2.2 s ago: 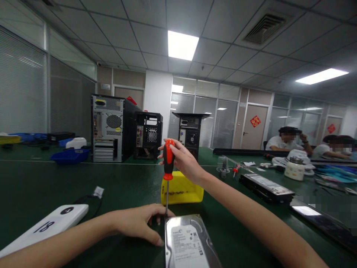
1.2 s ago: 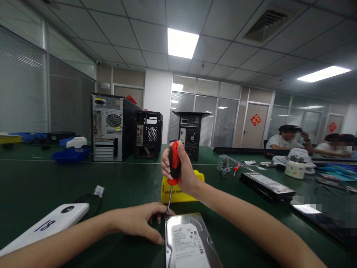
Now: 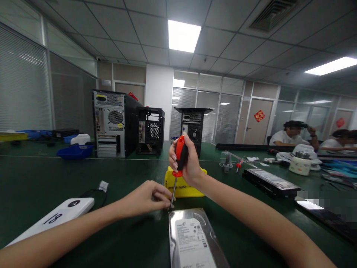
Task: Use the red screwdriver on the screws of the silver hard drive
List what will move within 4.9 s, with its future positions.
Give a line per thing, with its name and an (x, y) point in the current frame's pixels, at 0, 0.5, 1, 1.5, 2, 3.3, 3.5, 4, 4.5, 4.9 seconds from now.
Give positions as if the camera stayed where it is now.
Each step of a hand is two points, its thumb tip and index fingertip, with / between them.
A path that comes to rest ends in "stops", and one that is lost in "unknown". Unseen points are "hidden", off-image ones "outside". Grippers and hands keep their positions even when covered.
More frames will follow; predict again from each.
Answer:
red and black screwdriver: (178, 172) (174, 172) stops
left hand: (171, 208)/(177, 203) (176, 204)/(178, 202) stops
right hand: (188, 134)/(176, 145) (180, 132)/(168, 146) (181, 132)/(170, 146) (180, 132)/(169, 146) (180, 132)/(170, 145) (179, 133)/(171, 158) (178, 133)/(171, 158) (178, 133)/(171, 158) (176, 133)/(168, 159) (179, 133)/(166, 146)

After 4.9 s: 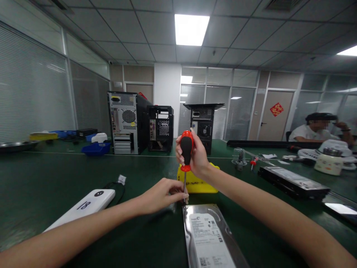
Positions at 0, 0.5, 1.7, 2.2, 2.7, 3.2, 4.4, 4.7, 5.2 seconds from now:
red and black screwdriver: (186, 167) (187, 166) (186, 166) (185, 166) (186, 166) (187, 165) (240, 150) (252, 193) (221, 159)
left hand: (190, 196)/(189, 202) (188, 208)/(191, 203) (188, 202)/(188, 203) (189, 202)/(189, 203) (183, 206)/(188, 208) (184, 206)/(186, 209) (189, 204)/(184, 209) (189, 203)/(185, 209) (186, 198)/(184, 209)
right hand: (191, 129)/(178, 142) (186, 132)/(184, 149) (187, 130)/(181, 140) (187, 130)/(181, 139) (188, 130)/(181, 138) (191, 129)/(183, 137) (212, 134)/(211, 125) (216, 163)/(221, 172) (208, 123)/(211, 119)

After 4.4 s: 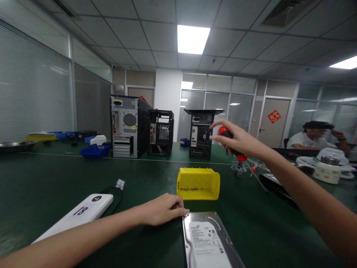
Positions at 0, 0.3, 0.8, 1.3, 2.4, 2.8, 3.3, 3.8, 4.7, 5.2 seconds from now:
red and black screwdriver: (242, 157) (253, 201) (223, 165) (190, 171) (192, 172) (192, 173) (190, 173) stops
left hand: (190, 210)/(185, 216) (190, 210)/(185, 216) (187, 205)/(185, 216) (182, 214)/(185, 215) (183, 212)/(186, 214) (183, 213)/(186, 215) (187, 211)/(187, 214) (187, 212)/(187, 217) (189, 205)/(187, 215) (189, 205)/(185, 216)
right hand: (214, 140)/(212, 131) (217, 169)/(221, 178) (210, 130)/(213, 125) (186, 135)/(189, 131) (188, 137)/(191, 133) (186, 138)/(189, 134) (184, 138)/(187, 134) (182, 139)/(186, 135) (182, 140)/(189, 140) (181, 140)/(188, 139)

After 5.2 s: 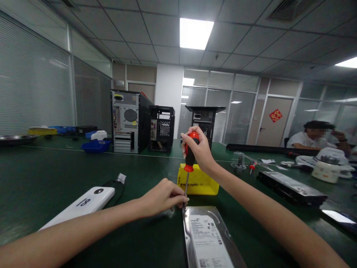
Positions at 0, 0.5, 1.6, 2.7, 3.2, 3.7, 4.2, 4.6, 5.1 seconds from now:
left hand: (189, 199)/(185, 210) (190, 200)/(189, 206) (189, 206)/(192, 202) (189, 208)/(191, 203) (187, 209)/(190, 205) (187, 209)/(191, 201) (187, 209)/(190, 201) stops
right hand: (182, 135)/(189, 135) (182, 136)/(188, 136) (183, 136)/(183, 135) (183, 143)/(186, 141) (186, 142)/(183, 138) (181, 142)/(182, 137) (178, 144)/(180, 137) stops

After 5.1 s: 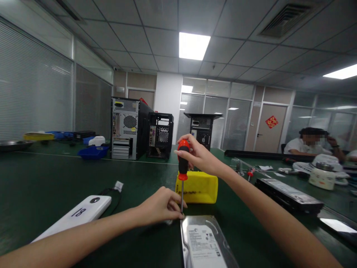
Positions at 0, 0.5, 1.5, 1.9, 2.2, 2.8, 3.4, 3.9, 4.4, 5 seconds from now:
left hand: (187, 220)/(188, 213) (186, 219)/(188, 213) (174, 174)/(169, 172) (175, 178)/(170, 182) (176, 180)/(174, 173) (173, 174)/(170, 159) (175, 177)/(173, 166) (174, 177)/(171, 170) (173, 175)/(170, 166) (174, 176)/(170, 165)
right hand: (177, 153)/(179, 146) (177, 153)/(178, 140) (181, 149)/(180, 140) (180, 150)/(183, 133) (181, 149)/(180, 140) (182, 150)/(186, 130) (184, 150)/(186, 134) (184, 149)/(184, 138) (184, 149)/(186, 135) (184, 149)/(187, 136)

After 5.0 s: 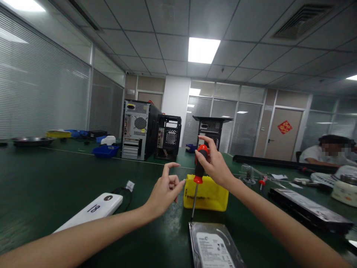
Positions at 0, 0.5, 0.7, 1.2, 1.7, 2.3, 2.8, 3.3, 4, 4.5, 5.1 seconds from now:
left hand: (185, 180)/(181, 168) (186, 182)/(181, 168) (185, 183)/(181, 168) (181, 170)/(170, 147) (189, 189)/(185, 192) (196, 226)/(193, 223) (197, 225)/(198, 213) (196, 226)/(197, 198) (195, 227)/(198, 196) (194, 225)/(199, 197) (193, 226)/(199, 198)
right hand: (197, 153)/(199, 140) (197, 153)/(199, 139) (197, 154)/(201, 137) (190, 155)/(189, 135) (191, 155)/(190, 151) (192, 156)/(197, 154) (194, 155)/(196, 150) (192, 154)/(195, 154) (191, 155)/(198, 147) stops

